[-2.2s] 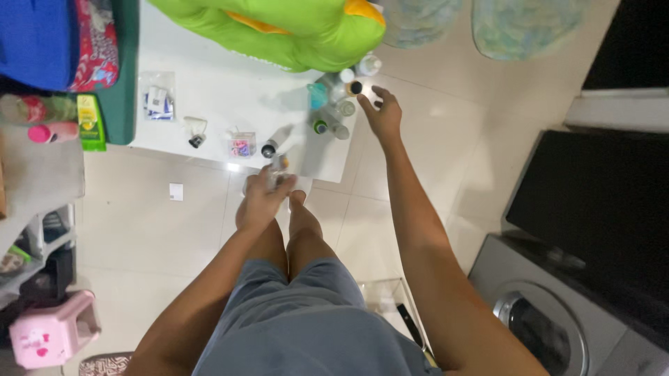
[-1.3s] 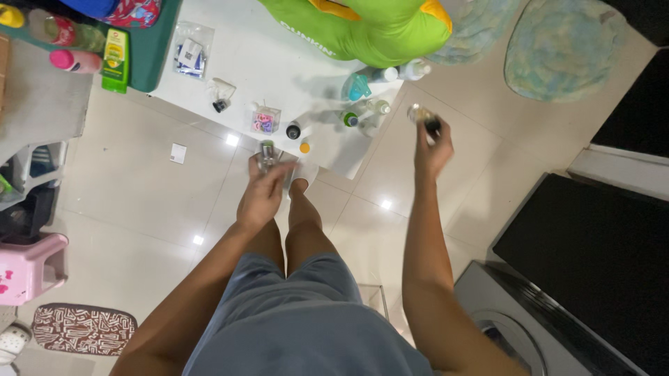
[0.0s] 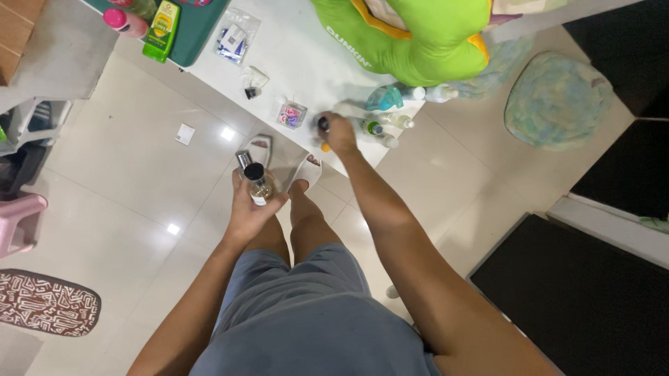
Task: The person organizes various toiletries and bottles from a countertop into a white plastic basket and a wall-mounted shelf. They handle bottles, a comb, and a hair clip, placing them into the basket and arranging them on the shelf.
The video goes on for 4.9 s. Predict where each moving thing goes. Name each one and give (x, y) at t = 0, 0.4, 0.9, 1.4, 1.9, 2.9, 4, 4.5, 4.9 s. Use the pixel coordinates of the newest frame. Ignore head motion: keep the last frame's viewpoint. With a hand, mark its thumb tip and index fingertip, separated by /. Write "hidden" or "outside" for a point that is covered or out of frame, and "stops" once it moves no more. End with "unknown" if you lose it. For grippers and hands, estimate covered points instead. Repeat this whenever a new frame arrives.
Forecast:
clear perfume bottle with silver cap: (246, 163) (211, 159) outside outside outside outside (263, 120) (259, 133) (207, 144)
amber perfume bottle with black cap: (258, 185) (222, 188) outside outside outside (3, 185) (268, 154) (264, 167) (194, 176)
dark purple spray bottle: (324, 125) (304, 136) (140, 174) outside outside (281, 140) (329, 121) stops
green spray bottle: (372, 127) (372, 127) (372, 127) (372, 127) (372, 127) (372, 127) (372, 127) (365, 130) (343, 140)
left hand: (286, 197)/(271, 176) (251, 204)/(236, 171) (12, 271)/(20, 220) outside outside (41, 222)/(36, 188) (293, 179)/(286, 154) (292, 193)/(284, 168) (218, 211)/(222, 178)
right hand: (319, 130)/(321, 115) (313, 144)/(323, 118) (117, 139)/(99, 129) outside outside (266, 138)/(278, 130) (365, 137)/(374, 118) (369, 135)/(366, 128) (366, 120)/(372, 97)

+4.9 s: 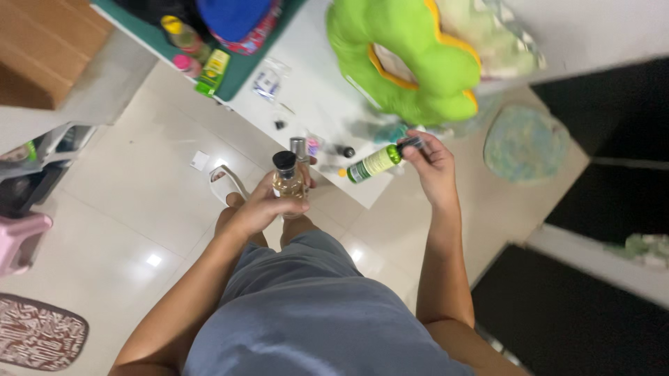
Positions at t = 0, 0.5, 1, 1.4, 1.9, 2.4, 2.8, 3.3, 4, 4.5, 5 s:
clear perfume bottle with silver cap: (300, 157) (145, 145) outside outside outside hidden hidden hidden hidden hidden hidden
amber perfume bottle with black cap: (287, 180) (115, 161) outside outside outside outside hidden hidden hidden hidden hidden
green spray bottle: (378, 162) (212, 152) (53, 87) outside outside hidden hidden hidden hidden hidden hidden
left hand: (304, 206)/(306, 182) (134, 198)/(147, 149) outside outside outside outside unknown
right hand: (406, 145)/(408, 130) (163, 132)/(166, 132) outside outside outside unknown

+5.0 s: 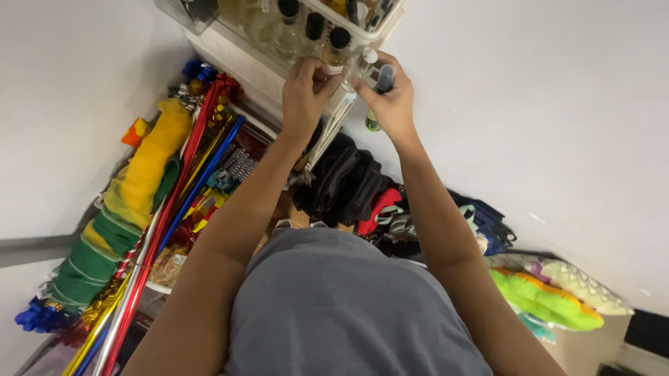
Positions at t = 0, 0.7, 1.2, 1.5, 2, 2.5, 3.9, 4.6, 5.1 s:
clear perfume bottle with silver cap: (359, 69) (356, 78) (298, 82) (290, 78) (268, 62) (279, 62) (277, 148) (258, 151) (299, 100)
green spray bottle: (378, 99) (369, 102) (314, 117) (309, 109) (293, 89) (304, 90) (304, 165) (275, 153) (322, 129)
clear plastic box of hair accessories: (191, 13) (191, 13) outside outside outside outside (205, 171) (212, 165) (169, 145)
left hand: (340, 78)/(324, 71) (231, 40)/(195, 18) outside outside outside (199, 7)/outside (242, 197)/(192, 192) (241, 198)/(188, 185) (227, 69)/(210, 49)
right hand: (356, 81)/(369, 55) (341, 88)/(370, 62) (283, 100)/(294, 78) (277, 96)/(290, 69) (256, 82)/(273, 58) (268, 81)/(282, 57) (276, 166)/(267, 136) (258, 169)/(253, 142) (291, 121)/(297, 81)

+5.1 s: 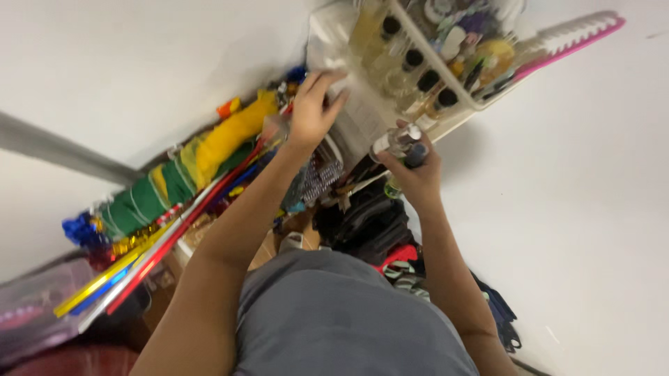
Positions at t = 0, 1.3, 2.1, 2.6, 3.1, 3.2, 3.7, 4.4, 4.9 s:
clear perfume bottle with silver cap: (395, 141) (406, 130) (404, 135) (402, 134) (406, 134) (407, 133) (408, 134) (405, 127) (402, 130)
green spray bottle: (405, 172) (411, 163) (411, 166) (408, 165) (412, 166) (412, 166) (414, 164) (410, 157) (408, 160)
tall yellow perfume bottle with gold cap: (368, 26) outside outside (372, 7) stops
rounded pale perfume bottle with clear cap: (385, 65) (385, 65) (385, 65) (385, 65) (385, 65) (385, 64) (344, 35) outside outside
left hand: (345, 94)/(341, 75) (347, 13)/outside (349, 17)/outside (365, 39)/outside (382, 78)/(377, 50) (382, 79)/(378, 52) (343, 46)/(333, 24) (336, 14)/outside (333, 9)/outside
right hand: (381, 156)/(399, 126) (390, 141)/(412, 118) (389, 147)/(410, 123) (386, 147)/(407, 125) (391, 145)/(412, 122) (392, 144)/(414, 122) (394, 143)/(415, 123) (390, 137)/(411, 115) (387, 141)/(408, 119)

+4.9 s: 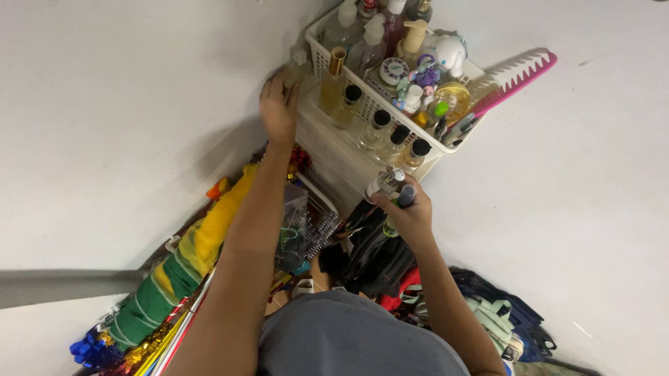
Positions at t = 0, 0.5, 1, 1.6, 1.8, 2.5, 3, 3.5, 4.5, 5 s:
tall yellow perfume bottle with gold cap: (332, 84) (332, 84) (332, 84) (330, 82) (317, 73) (306, 61) stops
yellow perfume bottle with black cap: (348, 107) (348, 107) (348, 107) (348, 107) (348, 107) (348, 107) (345, 107) (323, 85) stops
clear perfume bottle with round black cap: (374, 129) (374, 129) (374, 129) (374, 129) (374, 129) (374, 129) (374, 129) (374, 129) (338, 100) (340, 99)
left hand: (296, 86)/(287, 69) (297, 81)/(291, 69) (326, 105)/(308, 84) (332, 103)/(318, 78) (320, 101)/(304, 71) (313, 85)/(298, 57) (353, 130)/(336, 102) (330, 102)/(313, 80) (345, 117)/(330, 94) (370, 204)/(374, 172)

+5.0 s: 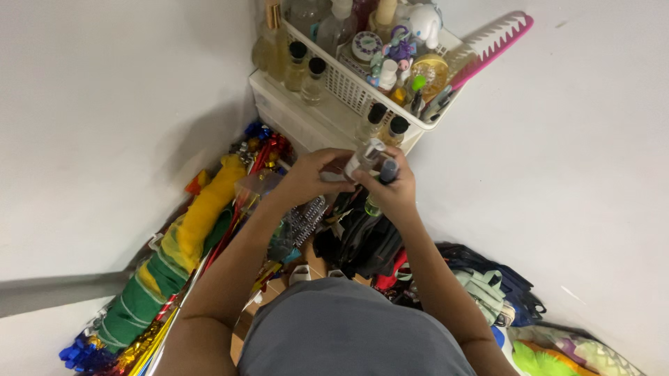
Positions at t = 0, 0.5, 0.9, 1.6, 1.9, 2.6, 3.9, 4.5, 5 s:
clear perfume bottle with silver cap: (364, 159) (333, 108) (329, 96) (332, 95) (332, 95) (332, 95) (332, 95) (332, 95) hidden
amber perfume bottle with black cap: (393, 134) (393, 134) (393, 134) (384, 131) (371, 124) (367, 118) (367, 118) (367, 118) hidden
green spray bottle: (380, 188) (391, 192) (415, 193) (401, 155) (388, 146) (387, 143) (388, 131) (392, 137) (392, 137)
slim clear perfume bottle with black cap: (371, 122) (371, 122) (371, 122) (351, 113) (347, 109) (347, 108) (347, 108) (347, 108) hidden
left hand: (350, 189)/(352, 155) (340, 122)/(323, 100) (339, 115)/(316, 98) (357, 131)/(344, 106) (346, 130)/(341, 104) (383, 166)/(375, 138) (386, 162)/(378, 130) (396, 174)/(377, 154) (424, 268)/(435, 259)
right hand: (357, 176)/(374, 151) (381, 168)/(385, 155) (403, 168)/(414, 153) (381, 146)/(401, 132) (370, 139)/(391, 124) (382, 138)/(408, 111) (381, 154)/(393, 131) (416, 185)/(431, 157) (439, 262)/(435, 255)

